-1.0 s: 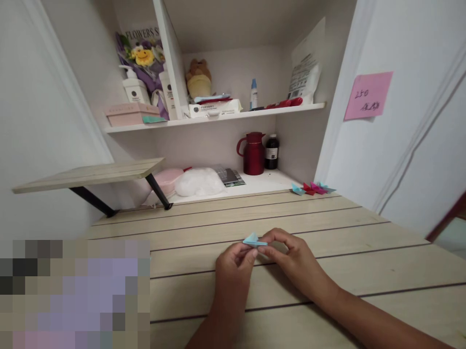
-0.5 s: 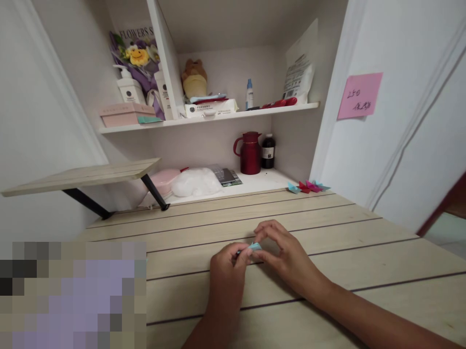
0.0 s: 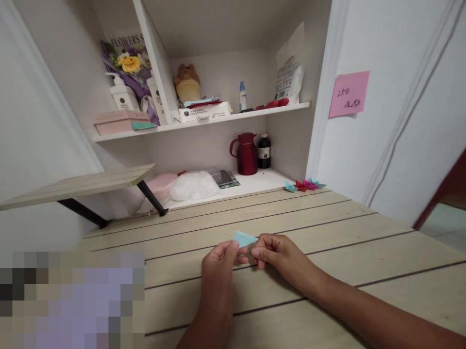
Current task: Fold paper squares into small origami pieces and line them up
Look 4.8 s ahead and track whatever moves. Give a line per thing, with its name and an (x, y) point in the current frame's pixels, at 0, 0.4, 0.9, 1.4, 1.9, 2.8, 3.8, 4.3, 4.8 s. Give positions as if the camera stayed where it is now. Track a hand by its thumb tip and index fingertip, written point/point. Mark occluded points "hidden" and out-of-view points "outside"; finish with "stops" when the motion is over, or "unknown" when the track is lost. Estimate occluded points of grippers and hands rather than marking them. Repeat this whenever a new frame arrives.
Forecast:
light blue origami paper: (245, 239) (246, 244) (249, 244) (258, 236) (257, 250) (243, 242) (254, 249) (257, 254) (252, 263)
left hand: (239, 242)/(241, 246) (246, 243)/(248, 250) (241, 239)/(249, 257) (241, 244)/(229, 226) (254, 252)/(254, 248) (239, 241)/(244, 245) (249, 247)/(257, 248) (244, 242)/(262, 246) (242, 244)/(258, 246)
right hand: (252, 250)/(261, 263) (253, 242)/(261, 251) (255, 238)/(259, 256) (260, 237)/(267, 253) (255, 251)/(266, 270) (258, 242)/(247, 232) (259, 253)/(248, 250) (261, 251)/(255, 256) (263, 257)/(253, 259)

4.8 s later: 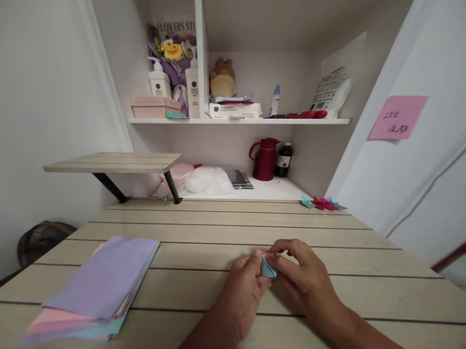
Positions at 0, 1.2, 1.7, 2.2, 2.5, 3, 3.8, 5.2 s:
light blue origami paper: (267, 269) (249, 250) (264, 261) (262, 259) (266, 248) (265, 247) (263, 251) (272, 260)
left hand: (262, 248)/(276, 254) (246, 239)/(247, 240) (261, 249)/(262, 249) (258, 245)/(262, 249) (266, 253)/(266, 256) (262, 253)/(264, 262) (265, 254)/(263, 260) (258, 262)/(262, 253)
right hand: (279, 266)/(268, 265) (272, 258)/(256, 277) (266, 265)/(261, 283) (263, 263)/(266, 281) (268, 255)/(270, 275) (269, 253)/(274, 279) (265, 258)/(273, 282) (271, 268)/(264, 255)

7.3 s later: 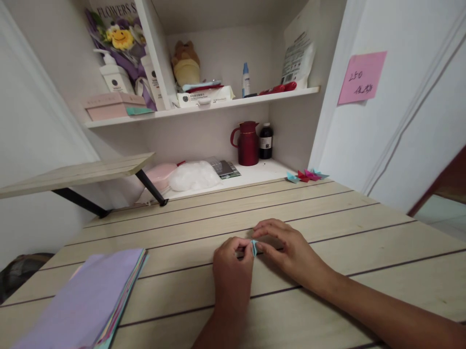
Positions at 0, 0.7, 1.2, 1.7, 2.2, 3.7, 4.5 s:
left hand: (249, 246)/(254, 248) (252, 251)/(259, 255) (254, 248)/(260, 254) (244, 247)/(247, 250) (249, 240)/(245, 235) (244, 254)/(248, 249) (248, 255)/(252, 252)
right hand: (260, 245)/(254, 241) (265, 246)/(262, 247) (265, 244)/(263, 247) (265, 239)/(262, 241) (263, 243)/(260, 246) (264, 247)/(260, 251) (264, 246)/(259, 251)

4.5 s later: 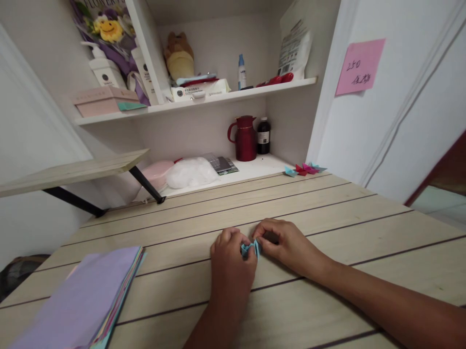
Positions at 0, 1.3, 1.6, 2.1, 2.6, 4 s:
left hand: (246, 249)/(250, 247) (249, 261)/(250, 251) stops
right hand: (261, 240)/(257, 245) (262, 254)/(251, 253) (262, 253)/(251, 255) (262, 251)/(251, 253) stops

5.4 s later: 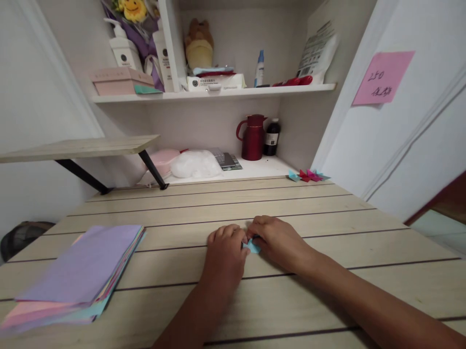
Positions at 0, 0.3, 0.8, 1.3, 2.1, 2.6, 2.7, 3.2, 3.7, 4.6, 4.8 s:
light blue origami paper: (252, 246) (249, 246) (253, 242) (254, 246) (252, 235) (255, 234) (256, 237) (259, 244) (257, 244) (255, 229) (261, 229)
left hand: (244, 249)/(249, 246) (244, 250)/(248, 246) (245, 248)/(250, 248) (245, 250)/(250, 248) (245, 238)/(242, 242) (243, 243)/(246, 246) (242, 245)/(245, 249) (249, 244)/(254, 252) (251, 246)/(254, 249) (241, 232)/(245, 241) (246, 233)/(252, 243)
right hand: (259, 239)/(249, 242) (254, 243)/(251, 243) (257, 243)/(255, 243) (259, 247)/(253, 244) (258, 226)/(257, 240) (257, 247)/(255, 234) (260, 241)/(258, 234) (268, 243)/(255, 239) (258, 242)/(254, 242) (257, 240)/(252, 214) (253, 245)/(249, 224)

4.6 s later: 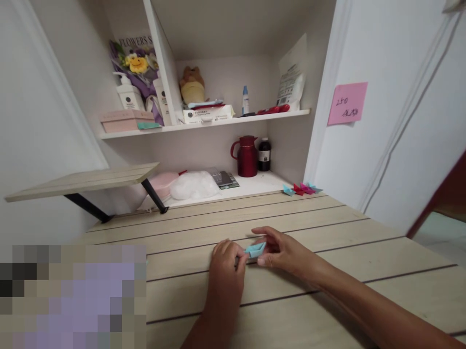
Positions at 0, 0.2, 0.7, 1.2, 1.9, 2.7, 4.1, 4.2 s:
light blue origami paper: (255, 250) (260, 250) (259, 247) (252, 251) (251, 254) (233, 240) (251, 253) (252, 256)
left hand: (242, 254)/(245, 264) (246, 254)/(252, 265) (247, 254)/(251, 263) (248, 255)/(249, 253) (248, 249)/(245, 248) (236, 240)/(238, 246) (249, 253)/(251, 261) (249, 256)/(252, 262)
right hand: (257, 262)/(251, 234) (254, 267)/(249, 245) (256, 255)/(259, 250) (254, 254)/(257, 250) (254, 250)/(253, 238) (255, 235)/(249, 260) (251, 247)/(254, 258) (251, 247)/(256, 257)

